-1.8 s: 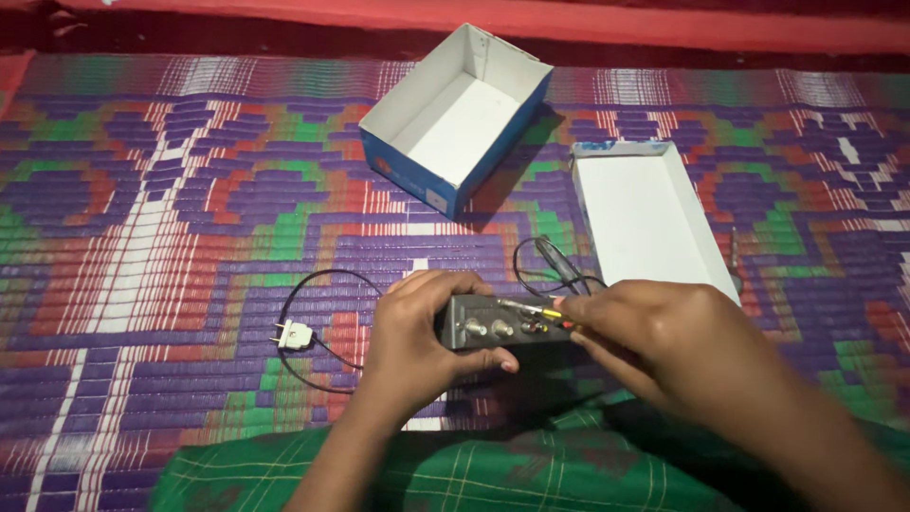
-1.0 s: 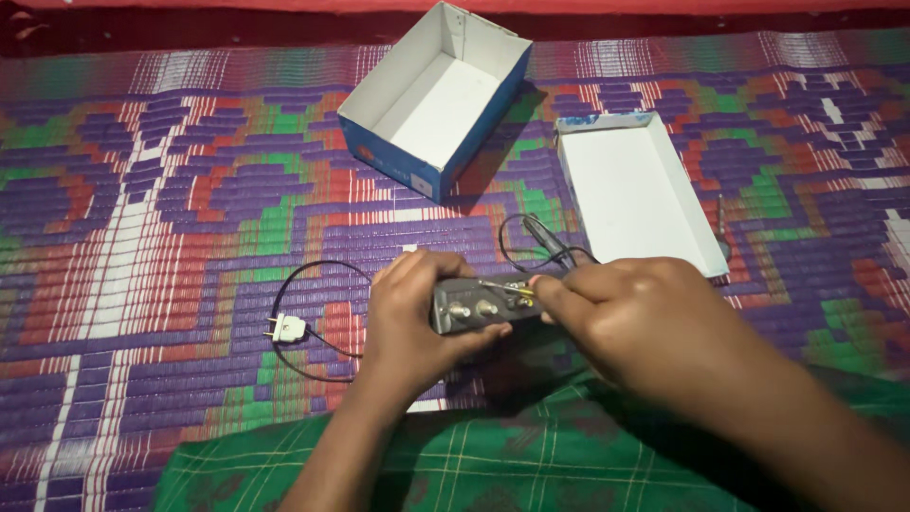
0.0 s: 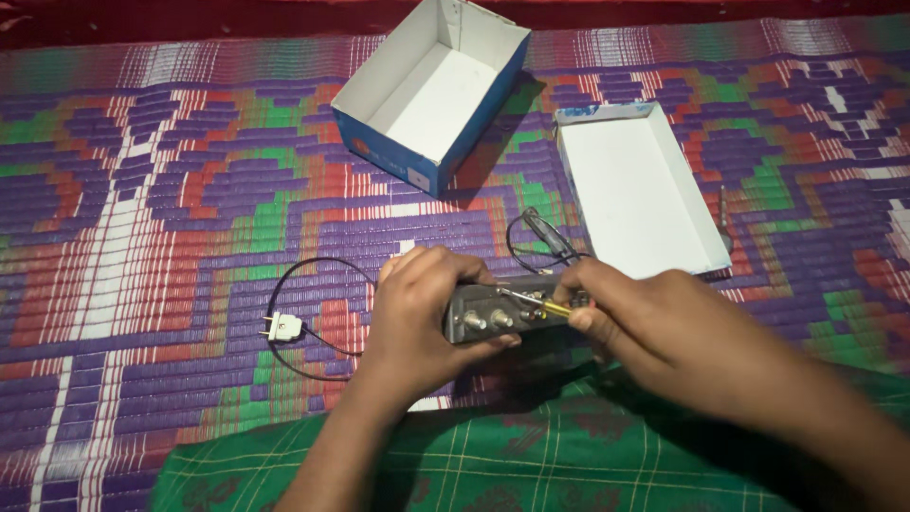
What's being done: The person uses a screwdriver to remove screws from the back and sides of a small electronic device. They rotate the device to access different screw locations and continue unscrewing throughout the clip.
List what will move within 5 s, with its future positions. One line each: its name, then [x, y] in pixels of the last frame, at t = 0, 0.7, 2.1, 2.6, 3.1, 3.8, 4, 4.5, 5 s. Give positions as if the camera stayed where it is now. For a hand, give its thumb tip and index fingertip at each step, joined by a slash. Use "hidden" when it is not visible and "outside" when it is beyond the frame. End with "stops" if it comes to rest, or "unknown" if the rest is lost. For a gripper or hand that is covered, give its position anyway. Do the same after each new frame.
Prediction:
yellow-handled screwdriver: [559, 309] [538, 296] [538, 296] [538, 296] [537, 297] [540, 301] [544, 308] [561, 308] [550, 288]
right hand: [575, 320]/[569, 300] [578, 333]/[555, 297] [593, 333]/[563, 302] [595, 337]/[565, 303] [588, 334]/[565, 310] [578, 340]/[562, 302] [571, 334]/[566, 315] [572, 329]/[557, 291] [624, 315]/[564, 286]

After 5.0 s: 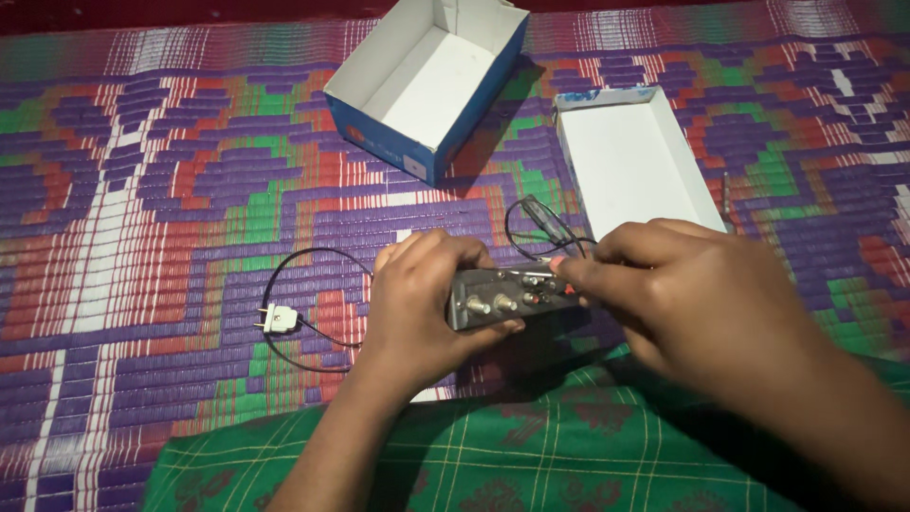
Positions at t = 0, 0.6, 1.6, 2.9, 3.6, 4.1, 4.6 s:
yellow-handled screwdriver: [549, 274] [545, 276] [536, 283] [545, 281] [549, 286] [535, 289] [537, 280]
right hand: [625, 302]/[564, 272] [616, 302]/[562, 271] [603, 316]/[565, 279] [625, 321]/[562, 271] [611, 342]/[555, 279] [616, 326]/[557, 281] [542, 300]/[508, 272]

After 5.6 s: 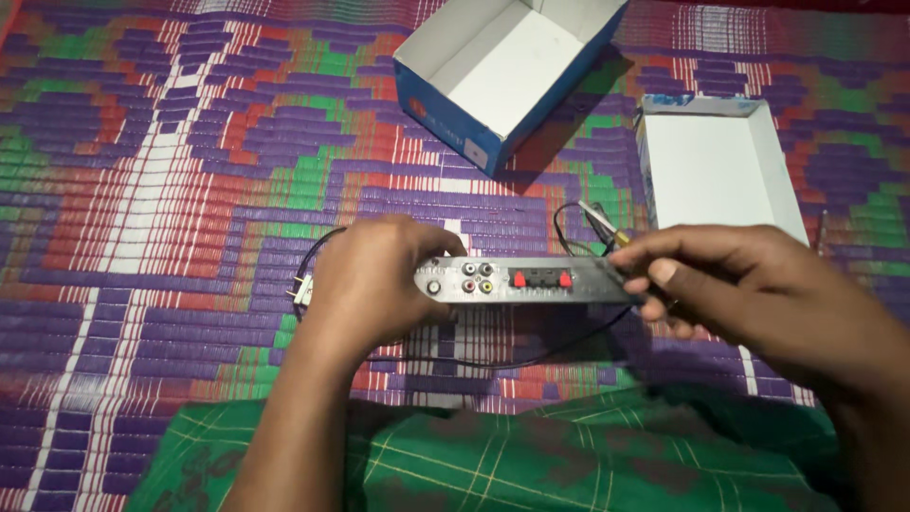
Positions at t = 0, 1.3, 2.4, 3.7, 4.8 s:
grey electronic device with power cord: [515, 282] [498, 303] [499, 302] [491, 304] [492, 298]
yellow-handled screwdriver: [620, 239] [576, 265] [534, 255] [507, 283] [530, 273]
left hand: [445, 310]/[455, 254] [442, 326]/[462, 271] [442, 335]/[458, 272] [447, 323]/[459, 271] [442, 313]/[460, 270]
right hand: [650, 267]/[622, 259] [555, 285]/[649, 176] [532, 273]/[550, 201] [529, 293]/[517, 259] [518, 268]/[548, 247]

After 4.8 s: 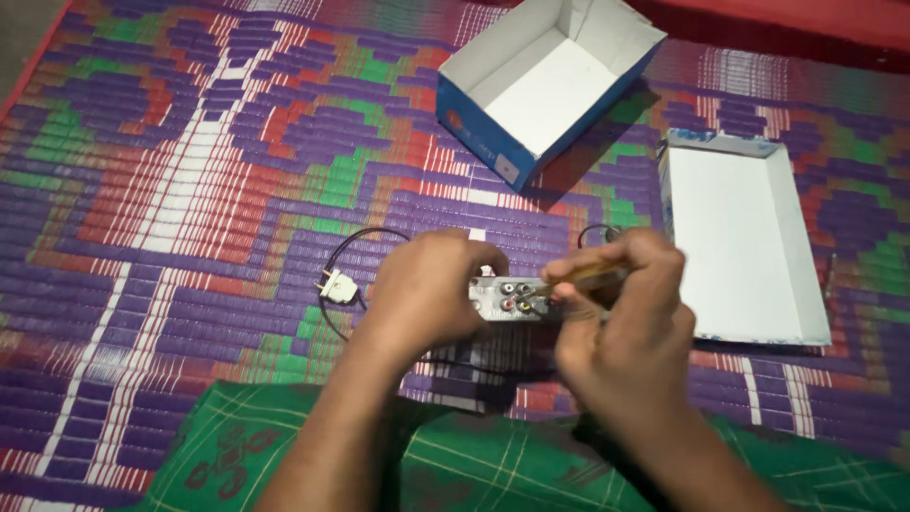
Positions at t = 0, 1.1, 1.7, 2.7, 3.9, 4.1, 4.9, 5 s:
grey electronic device with power cord: [529, 302] [569, 293] [508, 301] [522, 297] [515, 278] [513, 279] [504, 275] [504, 275]
yellow-handled screwdriver: [583, 277] hidden [545, 296] [586, 285] [702, 236] [627, 242] [549, 243] [548, 242]
left hand: [479, 311]/[500, 272] [489, 319]/[499, 273] [475, 326]/[499, 265] [490, 305]/[495, 267] [455, 289]/[461, 239] [448, 293]/[460, 244] [456, 293]/[467, 250] [454, 307]/[469, 244]
right hand: [568, 273]/[607, 255] [541, 361]/[502, 316] [559, 306]/[572, 287] [579, 283]/[610, 276] [711, 211]/[764, 194] [636, 240]/[670, 213] [583, 269]/[580, 217] [583, 277]/[572, 217]

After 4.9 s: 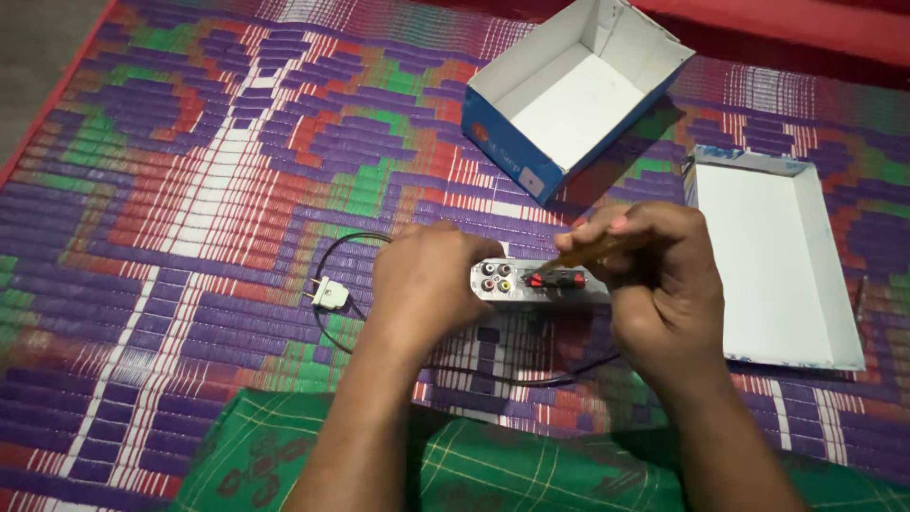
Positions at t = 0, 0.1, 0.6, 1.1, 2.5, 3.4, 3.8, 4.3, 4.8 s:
yellow-handled screwdriver: [586, 253] [585, 252] [575, 254] [589, 252] [565, 269] stops
right hand: [619, 281]/[621, 228] [619, 288]/[613, 228] [581, 233]/[603, 213] [568, 255]/[610, 212] [561, 273]/[597, 262] [596, 258]/[590, 219] [616, 271]/[581, 238] [591, 264]/[587, 226] [560, 275]/[581, 229]

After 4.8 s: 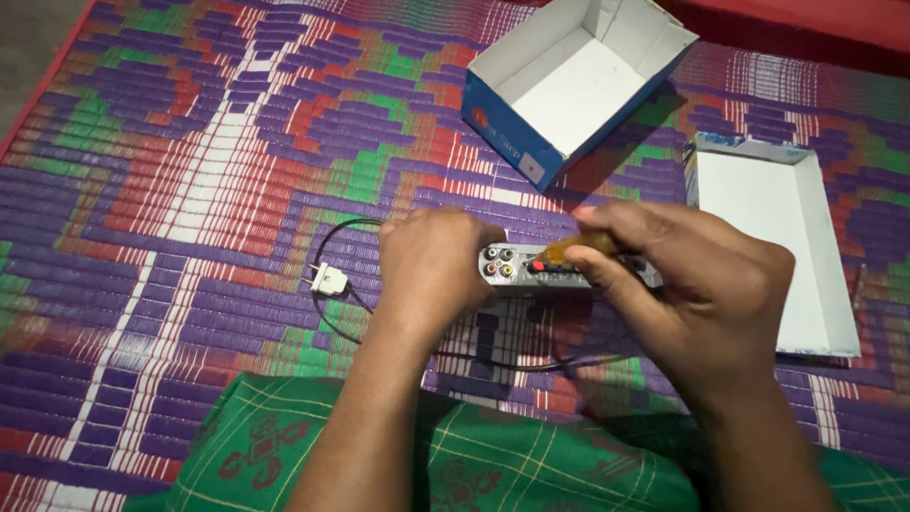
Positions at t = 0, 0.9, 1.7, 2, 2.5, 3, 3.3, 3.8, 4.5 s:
yellow-handled screwdriver: [577, 247] [581, 241] [583, 227] [574, 241] [584, 223] [577, 236] [584, 239] [593, 221] [589, 227]
left hand: [486, 291]/[502, 242] [546, 273]/[528, 238] [508, 289]/[508, 233] [527, 294]/[516, 238] stops
right hand: [565, 252]/[587, 205] [556, 244]/[623, 219] [607, 226]/[614, 171] [575, 239]/[611, 198] [586, 222]/[604, 171] [581, 232]/[601, 191] [568, 230]/[621, 208] [584, 224]/[634, 159] [577, 230]/[605, 175]

